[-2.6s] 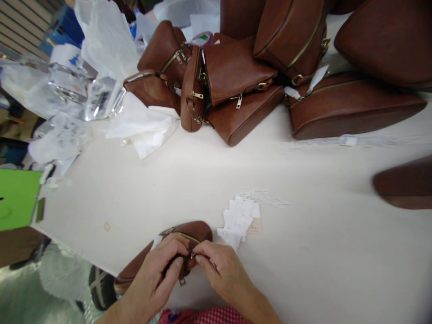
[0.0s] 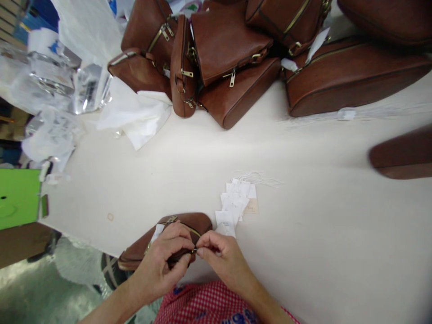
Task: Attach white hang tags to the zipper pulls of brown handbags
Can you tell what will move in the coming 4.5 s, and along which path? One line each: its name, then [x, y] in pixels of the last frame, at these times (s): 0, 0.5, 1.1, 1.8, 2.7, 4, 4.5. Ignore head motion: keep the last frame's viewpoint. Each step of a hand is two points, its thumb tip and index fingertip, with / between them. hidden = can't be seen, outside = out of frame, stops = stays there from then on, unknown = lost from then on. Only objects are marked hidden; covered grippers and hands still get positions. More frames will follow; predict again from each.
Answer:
small brown leather handbag: [166, 242] [167, 242] [166, 248] [159, 252] [161, 245] stops
white hang tag with string: [200, 251] hidden hidden hidden [193, 241] [195, 263] [200, 284]
left hand: [189, 254]/[196, 257] [185, 246]/[191, 247] [187, 246]/[184, 263] [183, 248]/[183, 260] [193, 224]/[194, 230] [183, 241]/[180, 246] [187, 273]/[189, 276]
right hand: [200, 253]/[198, 255] [199, 250]/[190, 250] [195, 257]/[190, 261] [191, 258]/[184, 262] [189, 236]/[188, 239] [205, 258]/[202, 260] [206, 280]/[204, 279]

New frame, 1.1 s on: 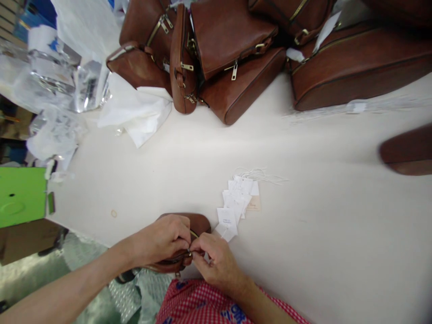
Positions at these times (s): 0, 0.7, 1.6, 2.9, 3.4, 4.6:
white hang tag with string: hidden hidden [195, 238] [197, 260] [202, 280] [199, 268]
left hand: [188, 243]/[185, 260] [184, 245]/[185, 256] [195, 221]/[195, 227] [184, 238]/[181, 242] [189, 270]/[191, 273] [190, 263]/[192, 272]
right hand: [196, 254]/[192, 257] [193, 254]/[186, 258] [191, 233]/[190, 236] [207, 254]/[204, 256] [208, 276]/[206, 275] [197, 263]/[203, 255]

